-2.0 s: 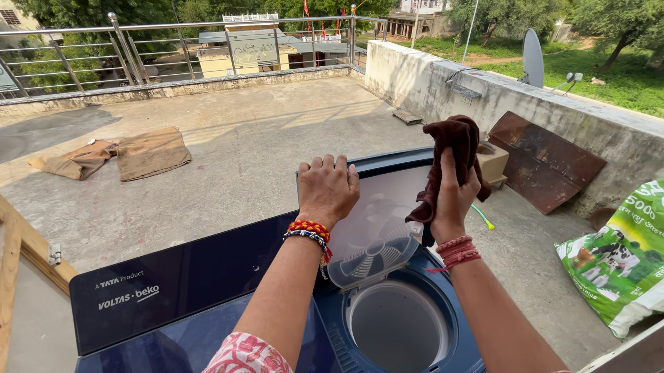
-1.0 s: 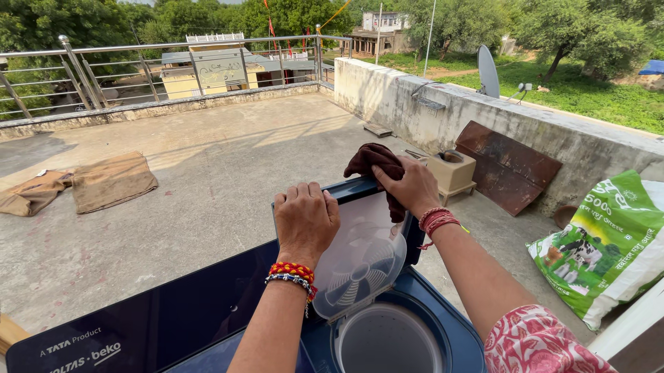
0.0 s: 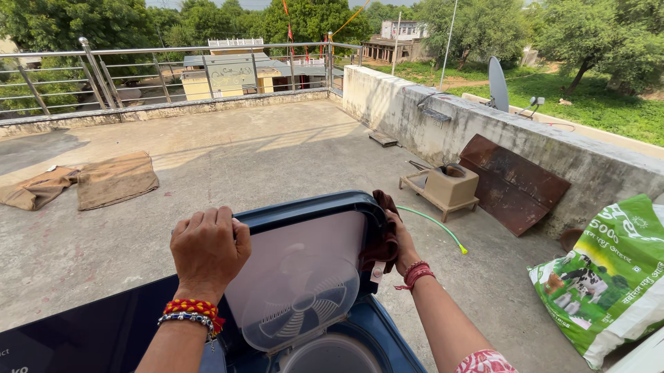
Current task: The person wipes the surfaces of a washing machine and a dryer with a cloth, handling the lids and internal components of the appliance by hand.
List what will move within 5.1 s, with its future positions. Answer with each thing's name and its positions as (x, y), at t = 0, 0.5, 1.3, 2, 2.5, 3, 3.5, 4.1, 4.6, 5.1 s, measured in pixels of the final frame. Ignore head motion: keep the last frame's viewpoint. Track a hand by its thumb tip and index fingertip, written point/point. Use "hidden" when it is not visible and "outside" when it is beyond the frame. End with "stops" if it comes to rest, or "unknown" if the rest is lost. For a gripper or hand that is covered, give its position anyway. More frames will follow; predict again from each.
dark brown cloth: (382, 236) (382, 218) (255, 203) (349, 183) (375, 268) (378, 215) (288, 198) (285, 194) (356, 195) (371, 266)
blue-framed spin dryer lid: (298, 267) (300, 266) (289, 266) (292, 268) (296, 263) (291, 266) (288, 267) (286, 266) (283, 265) (291, 263)
left hand: (232, 220)/(226, 221) (229, 223)/(223, 223) (229, 216)/(217, 226) (222, 224)/(214, 224) (220, 228)/(213, 227) (219, 225)/(211, 223) (222, 223)/(215, 224) (224, 219)/(215, 223) (216, 223)/(208, 227) (213, 224)/(205, 229)
right hand: (389, 211)/(376, 216) (390, 202)/(375, 207) (245, 209)/(269, 198) (351, 170)/(358, 190) (380, 236)/(364, 246) (385, 197)/(370, 204) (283, 203)/(303, 192) (277, 199)/(298, 198) (358, 178)/(354, 190) (376, 236)/(363, 245)

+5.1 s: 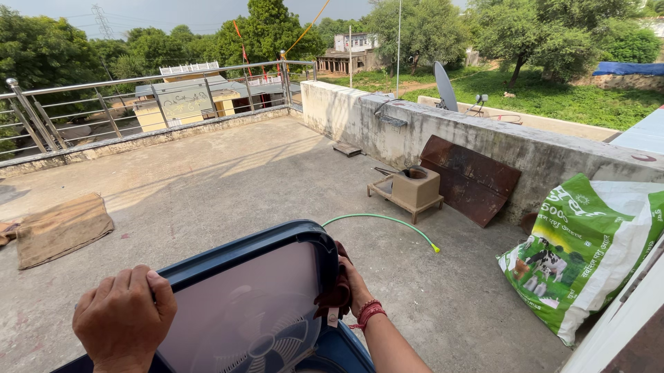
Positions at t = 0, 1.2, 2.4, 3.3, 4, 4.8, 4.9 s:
dark brown cloth: (336, 288) (201, 249) (282, 238) (274, 263) (235, 279) (256, 285) (268, 283)
blue-framed spin dryer lid: (244, 303) (233, 304) (204, 310) (204, 304) stops
left hand: (148, 274)/(141, 280) (151, 264)/(132, 250) (265, 244)/(258, 219) (256, 234)/(263, 222) (258, 216)/(256, 230) stops
right hand: (338, 256)/(326, 266) (184, 281)/(209, 238) (254, 248)/(296, 235) (246, 256)/(262, 248) (188, 313)/(212, 276) (240, 293)/(257, 277) (265, 273)/(277, 269)

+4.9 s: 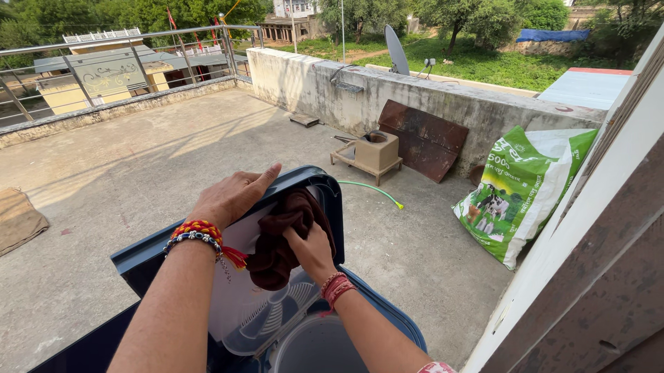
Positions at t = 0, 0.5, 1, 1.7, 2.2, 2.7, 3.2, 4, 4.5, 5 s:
dark brown cloth: (285, 236) (250, 255) (245, 326) (313, 279) (346, 271) (364, 263) (360, 263) (375, 291) (399, 317) (350, 298)
blue-framed spin dryer lid: (234, 257) (231, 256) (243, 254) (253, 255) stops
translucent plastic inner cover: (265, 308) (265, 308) (265, 308) (266, 297) (267, 292) (270, 288) (273, 288) (294, 307) (312, 328) (303, 346)
left hand: (277, 170)/(269, 185) (285, 185)/(267, 181) (280, 223)/(272, 182) (244, 266)/(238, 252) (241, 273)/(228, 263) (234, 280)/(228, 270) (234, 280)/(233, 275) (267, 333)/(264, 325) (295, 368)/(292, 366) outside/(294, 367)
right hand: (284, 226)/(290, 224) (236, 303)/(240, 270) (244, 349)/(246, 323) (301, 279)/(318, 241) (306, 252)/(314, 222) (342, 255)/(311, 227) (332, 256)/(305, 230) (350, 274)/(333, 262) (371, 302)/(357, 292) (322, 281)/(312, 245)

